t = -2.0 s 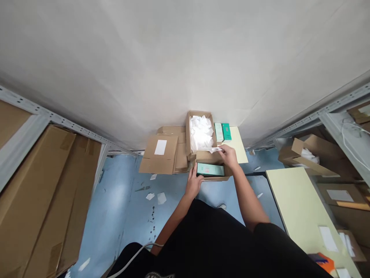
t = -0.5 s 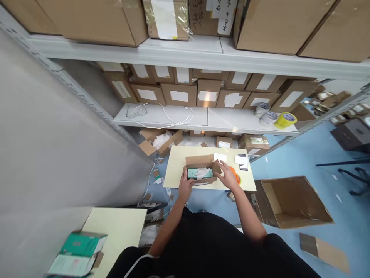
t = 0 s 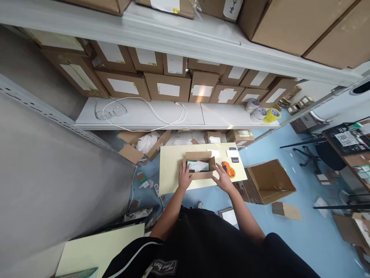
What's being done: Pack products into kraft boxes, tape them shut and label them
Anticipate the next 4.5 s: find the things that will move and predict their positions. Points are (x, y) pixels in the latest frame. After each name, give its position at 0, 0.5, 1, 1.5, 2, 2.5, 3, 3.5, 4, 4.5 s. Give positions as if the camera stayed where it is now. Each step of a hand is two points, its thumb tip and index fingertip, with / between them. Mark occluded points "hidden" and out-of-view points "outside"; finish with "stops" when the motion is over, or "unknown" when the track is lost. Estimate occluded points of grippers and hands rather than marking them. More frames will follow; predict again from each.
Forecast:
small kraft box: (200, 165) (201, 167) (200, 164) (201, 163) (200, 165) (211, 168) (210, 168) (213, 168) (218, 168) (218, 168)
left hand: (192, 174)/(189, 165) (193, 179)/(189, 166) (196, 177)/(193, 166) (196, 169)/(191, 156) (201, 172)/(199, 161) (214, 175)/(211, 165) (213, 174)/(211, 165) (215, 170)/(215, 166) (228, 169)/(225, 169) (227, 163)/(224, 167)
right hand: (213, 176)/(212, 165) (215, 172)/(219, 163) (207, 176)/(208, 166) (213, 166)/(216, 163) (213, 167)/(215, 164) (227, 169)/(227, 170) (232, 171)/(232, 167) (225, 175)/(224, 170) (228, 178)/(226, 174) (227, 177)/(226, 174)

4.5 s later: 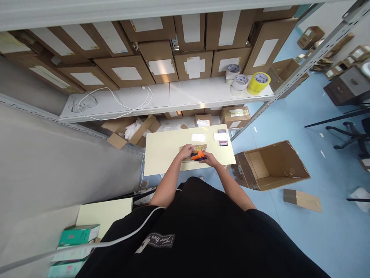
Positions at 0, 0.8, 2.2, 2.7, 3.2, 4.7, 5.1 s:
small kraft box: (193, 153) (193, 153) (192, 154) (192, 154) (190, 154) (189, 152) (181, 152)
orange and blue tape dispenser: (198, 155) (200, 154) (193, 153) (192, 153) (191, 153) (214, 151) (193, 150)
left hand: (197, 148)/(195, 152) (195, 145)/(196, 147) (176, 152)/(175, 157) unknown
right hand: (198, 162)/(200, 158) (199, 157)/(200, 155) (192, 155)/(197, 152) (191, 154)/(197, 153) (189, 155)/(196, 152) (211, 150)/(219, 152) (191, 151)/(199, 152)

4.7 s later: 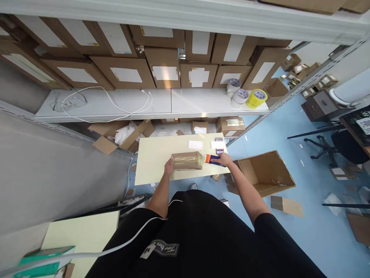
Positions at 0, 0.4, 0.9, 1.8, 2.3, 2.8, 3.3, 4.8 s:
small kraft box: (187, 161) (180, 160) (190, 161) (188, 161) (180, 165) (178, 164) (179, 165) (177, 160)
orange and blue tape dispenser: (213, 160) (192, 159) (194, 159) (204, 163) (180, 165) (177, 164) (205, 168) (201, 157)
left hand: (174, 156)/(175, 159) (169, 153)/(169, 155) (185, 155)/(183, 152) (180, 155)/(182, 156) (170, 153)/(171, 155) (170, 158)/(170, 159) stops
right hand: (210, 159)/(218, 161) (191, 160)/(199, 161) (197, 160)/(203, 160) (205, 163)/(212, 166) (180, 165)/(187, 164) (177, 165)/(185, 163) (204, 168)/(210, 170) (198, 159)/(206, 157)

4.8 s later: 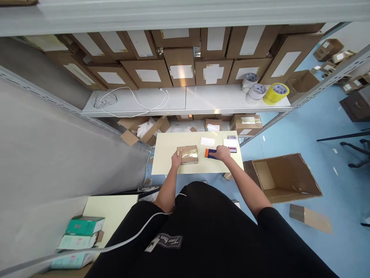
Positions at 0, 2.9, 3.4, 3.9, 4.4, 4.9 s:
orange and blue tape dispenser: (212, 154) (220, 160) stops
left hand: (180, 150)/(181, 152) (193, 154)/(185, 148) (193, 155)/(183, 147) unknown
right hand: (208, 155)/(216, 154) (200, 159)/(198, 152) (211, 144)/(215, 141) (212, 144)/(215, 142) (213, 142)/(213, 144) (219, 142)/(222, 146)

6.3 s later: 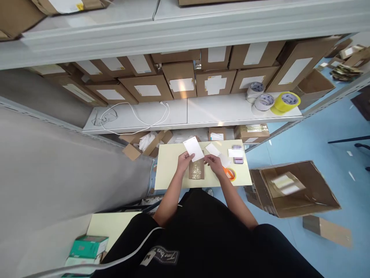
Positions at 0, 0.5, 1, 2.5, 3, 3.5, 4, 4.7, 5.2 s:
white shipping label: (194, 148) (197, 150) (208, 163) hidden (147, 155) (187, 156) (194, 158) stops
left hand: (195, 154)/(195, 152) (199, 156)/(198, 153) (210, 164)/(210, 161) (113, 170)/(119, 170) (149, 162)/(152, 163) (183, 160)/(181, 161) (189, 163)/(188, 164) (189, 163)/(186, 163) (194, 160)/(193, 152)
right hand: (205, 158)/(204, 159) (208, 159)/(208, 161) (209, 164)/(209, 165) (139, 145)/(142, 143) (149, 158)/(153, 161) (188, 160)/(191, 163) (198, 163)/(197, 165) (197, 163)/(198, 164) (198, 166)/(203, 167)

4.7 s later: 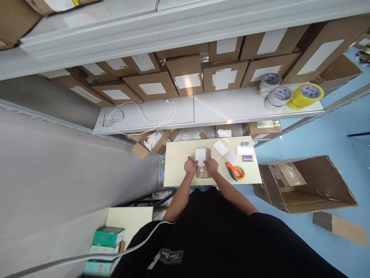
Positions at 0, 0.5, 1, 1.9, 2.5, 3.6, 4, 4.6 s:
small kraft box: (203, 164) (204, 163) (193, 163) (228, 152) (282, 169) (291, 175) stops
white shipping label: (201, 157) (201, 157) (190, 167) (224, 158) (305, 174) hidden hidden hidden
left hand: (196, 161)/(194, 161) (201, 159)/(200, 150) unknown
right hand: (205, 162)/(206, 162) (206, 164)/(210, 165) (195, 169)/(198, 165) (228, 170)/(234, 165) (307, 189)/(308, 186) (296, 155)/(295, 150) (234, 149)/(235, 143) (233, 169)/(235, 169)

